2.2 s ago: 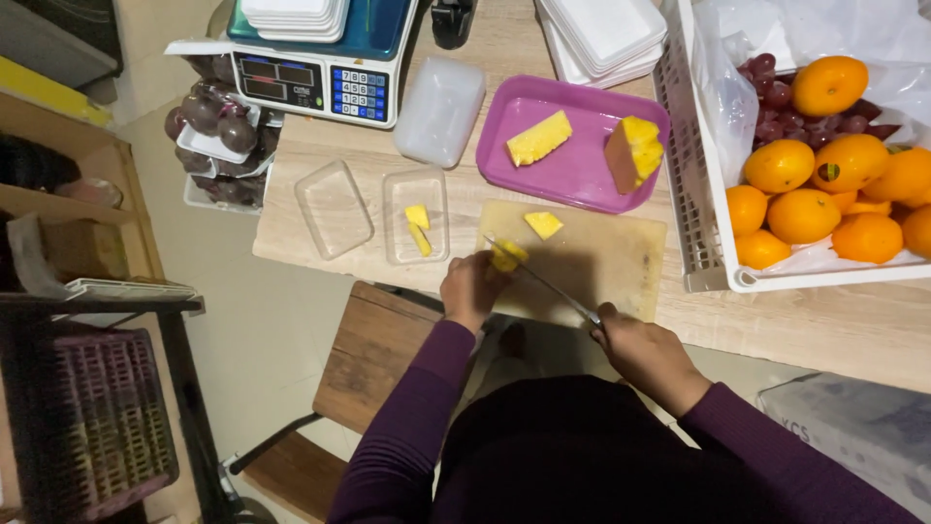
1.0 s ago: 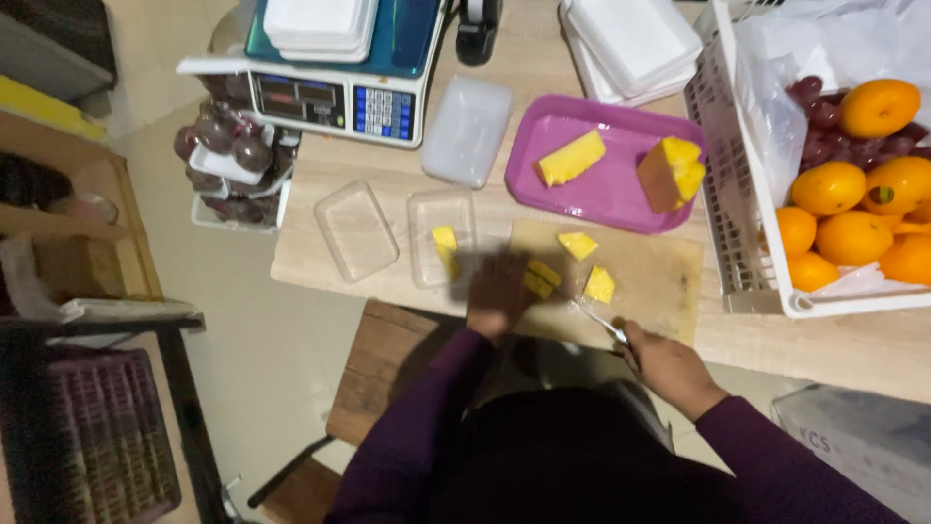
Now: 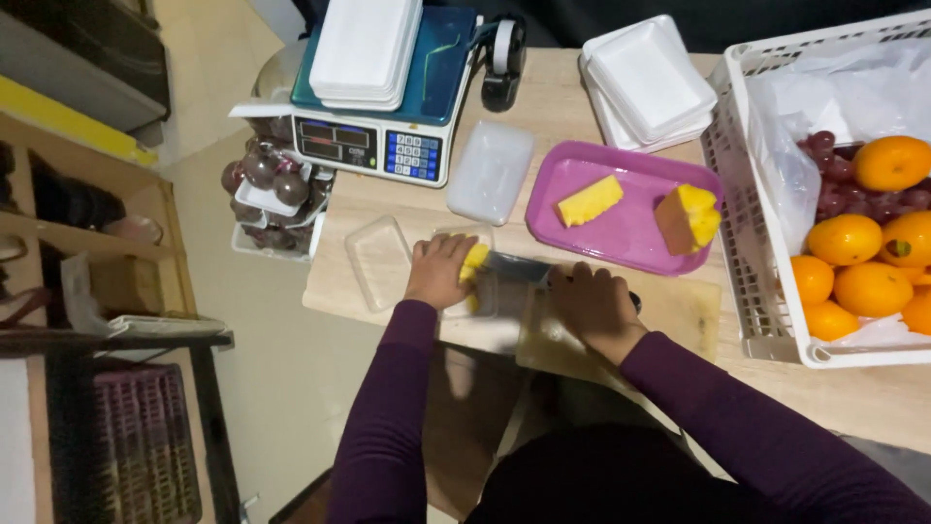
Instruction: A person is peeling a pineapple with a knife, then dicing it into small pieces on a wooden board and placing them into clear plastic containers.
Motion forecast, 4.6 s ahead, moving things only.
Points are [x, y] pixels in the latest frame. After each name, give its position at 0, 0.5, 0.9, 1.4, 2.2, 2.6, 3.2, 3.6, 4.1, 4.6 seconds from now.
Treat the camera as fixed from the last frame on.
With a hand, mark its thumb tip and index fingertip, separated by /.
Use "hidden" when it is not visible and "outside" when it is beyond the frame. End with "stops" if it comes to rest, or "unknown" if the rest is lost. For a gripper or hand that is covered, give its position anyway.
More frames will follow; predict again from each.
kitchen knife with black handle: [541, 274] [652, 279] [737, 425] [676, 372] [671, 345] [620, 311] [564, 293] [570, 256] [688, 293] [714, 323]
small pineapple chunk: [592, 282] [592, 282] [592, 282] [598, 283] [599, 281] [521, 263] [458, 290] [452, 285] stops
small pineapple chunk: [612, 321] [612, 321] [612, 321] [610, 314] [613, 302] [546, 282] [489, 294] [468, 293] stops
left hand: [472, 281]/[476, 241] [507, 270]/[508, 264] [606, 300]/[597, 269] [589, 325]/[607, 265] [604, 321]/[607, 260] [498, 294]/[472, 258] [424, 302]/[411, 283] [444, 308]/[437, 291] [574, 232]/[548, 205] [584, 202]/[575, 181]
right hand: [564, 293]/[564, 276] [694, 335]/[704, 292] [784, 494]/[787, 461] [711, 423]/[716, 397] [710, 395]/[709, 371] [664, 347]/[665, 326] [608, 300]/[604, 293] [620, 267]/[607, 259] [706, 342]/[710, 325] [739, 400]/[750, 380]

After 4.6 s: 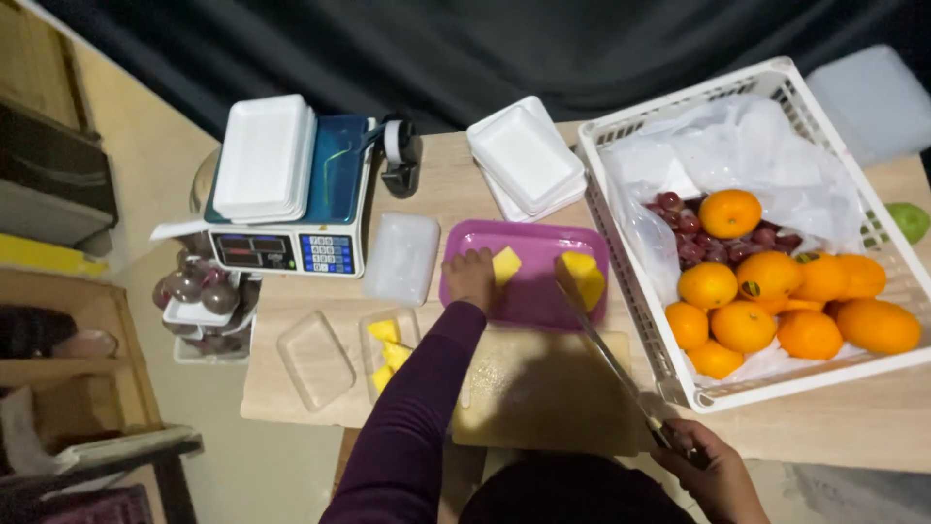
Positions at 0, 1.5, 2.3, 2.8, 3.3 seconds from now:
kitchen knife with black handle: [623, 378] [676, 390] [587, 375] [560, 404] [571, 400]
long pineapple wedge: [577, 274] hidden [488, 355] [492, 384] [492, 385]
left hand: [493, 275]/[481, 258] [537, 273]/[529, 276] [497, 375]/[473, 343] [480, 404]/[476, 386] [490, 409]/[483, 386]
right hand: [655, 454]/[662, 431] [684, 448]/[692, 428] [628, 436]/[631, 421] [597, 442]/[610, 437] [605, 424]/[610, 409]

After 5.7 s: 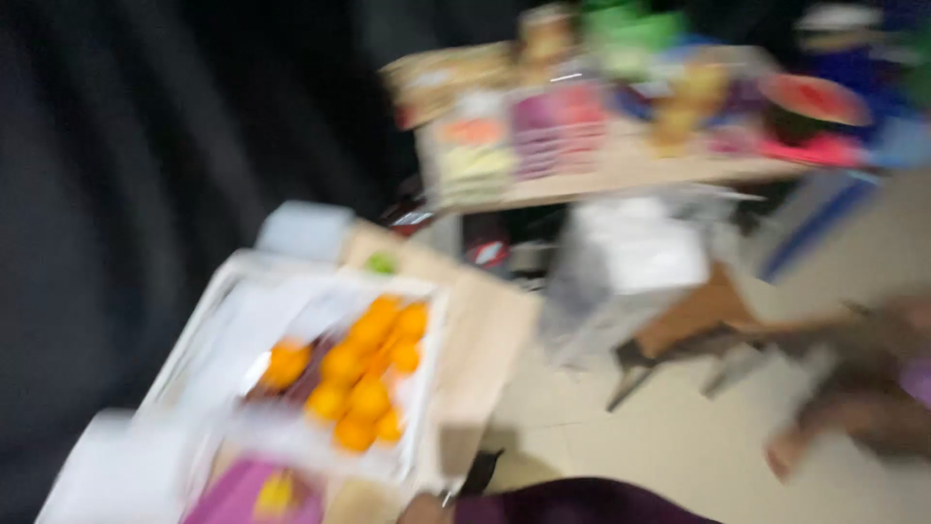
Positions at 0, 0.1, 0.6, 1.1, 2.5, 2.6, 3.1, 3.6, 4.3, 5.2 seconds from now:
left hand: [317, 509]/[301, 486] outside outside outside outside outside outside outside outside outside
right hand: [382, 510]/[396, 517] [392, 517]/[410, 523] outside outside/[422, 508] outside outside outside outside outside outside

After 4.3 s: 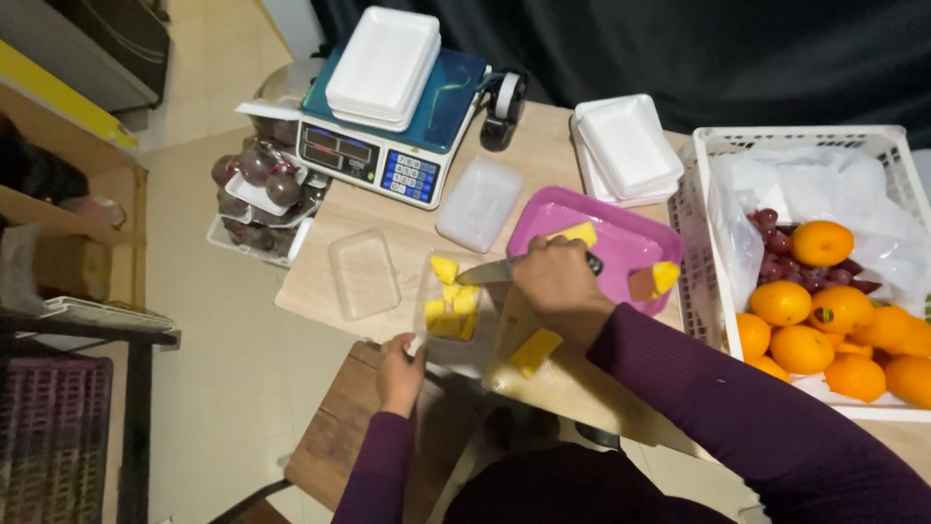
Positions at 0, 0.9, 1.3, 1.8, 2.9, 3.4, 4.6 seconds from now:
kitchen knife with black handle: [506, 271] [456, 299] [514, 311] [505, 313] [608, 382] [612, 390] [616, 364]
left hand: [423, 346]/[411, 338] [423, 351]/[409, 327] [421, 360]/[409, 337] [411, 370]/[399, 352] [519, 377]/[518, 353] [521, 368]/[512, 339] [558, 343]/[565, 330]
right hand: [538, 271]/[543, 281] [482, 290]/[485, 306] [555, 307]/[574, 307] [540, 291]/[548, 301] [646, 421]/[645, 391] [638, 424]/[637, 403] [642, 376]/[642, 368]

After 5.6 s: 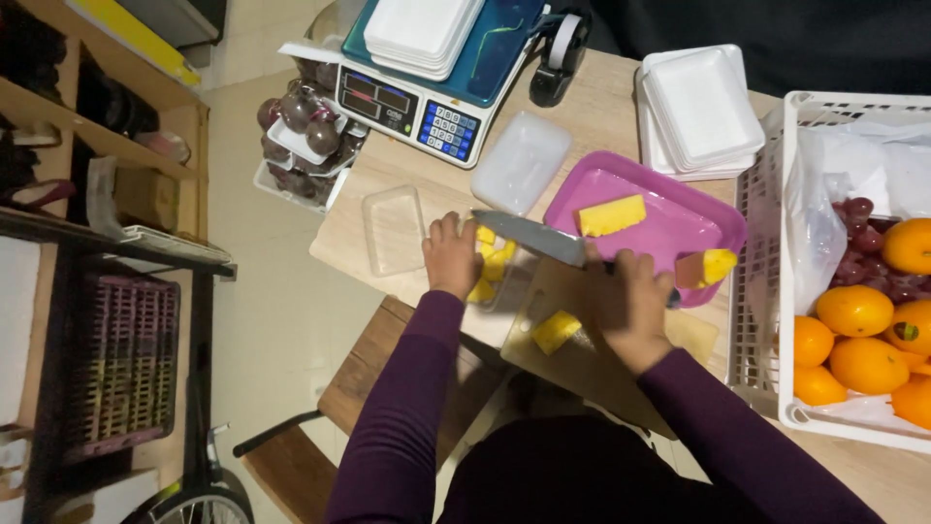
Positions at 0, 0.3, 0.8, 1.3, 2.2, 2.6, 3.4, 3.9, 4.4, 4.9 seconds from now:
kitchen knife with black handle: [560, 247] [620, 307] [634, 352] [638, 382] [620, 369] [603, 357] [640, 356] [564, 276] [580, 262] [616, 287]
left hand: [476, 254]/[474, 226] [450, 268]/[444, 247] [494, 261]/[524, 244] [505, 282]/[512, 254] [524, 342]/[551, 308] [518, 326]/[545, 303] [583, 324]/[596, 314] [510, 283]/[509, 248] [476, 276]/[472, 252] [458, 240]/[465, 212]
right hand: [589, 278]/[592, 258] [649, 359]/[653, 336] [666, 412]/[669, 390] [661, 423]/[669, 395] [669, 420]/[643, 373] [634, 402]/[635, 373] [679, 392]/[676, 365] [585, 297]/[590, 281] [620, 297]/[620, 263] [642, 351]/[652, 301]

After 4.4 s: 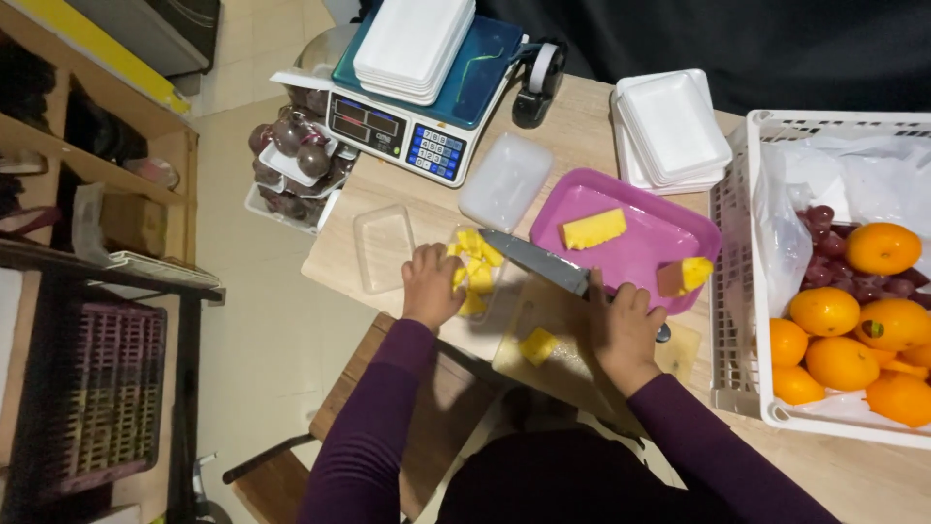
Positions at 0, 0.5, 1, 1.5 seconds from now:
kitchen knife with black handle: [561, 274] [597, 297] [665, 358] [675, 366]
left hand: [462, 291]/[458, 267] [445, 257]/[450, 229] [439, 252]/[454, 240] [450, 258]/[449, 244]
right hand: [600, 306]/[599, 274] [624, 358]/[632, 310] [690, 437]/[706, 395] [695, 443]/[713, 406]

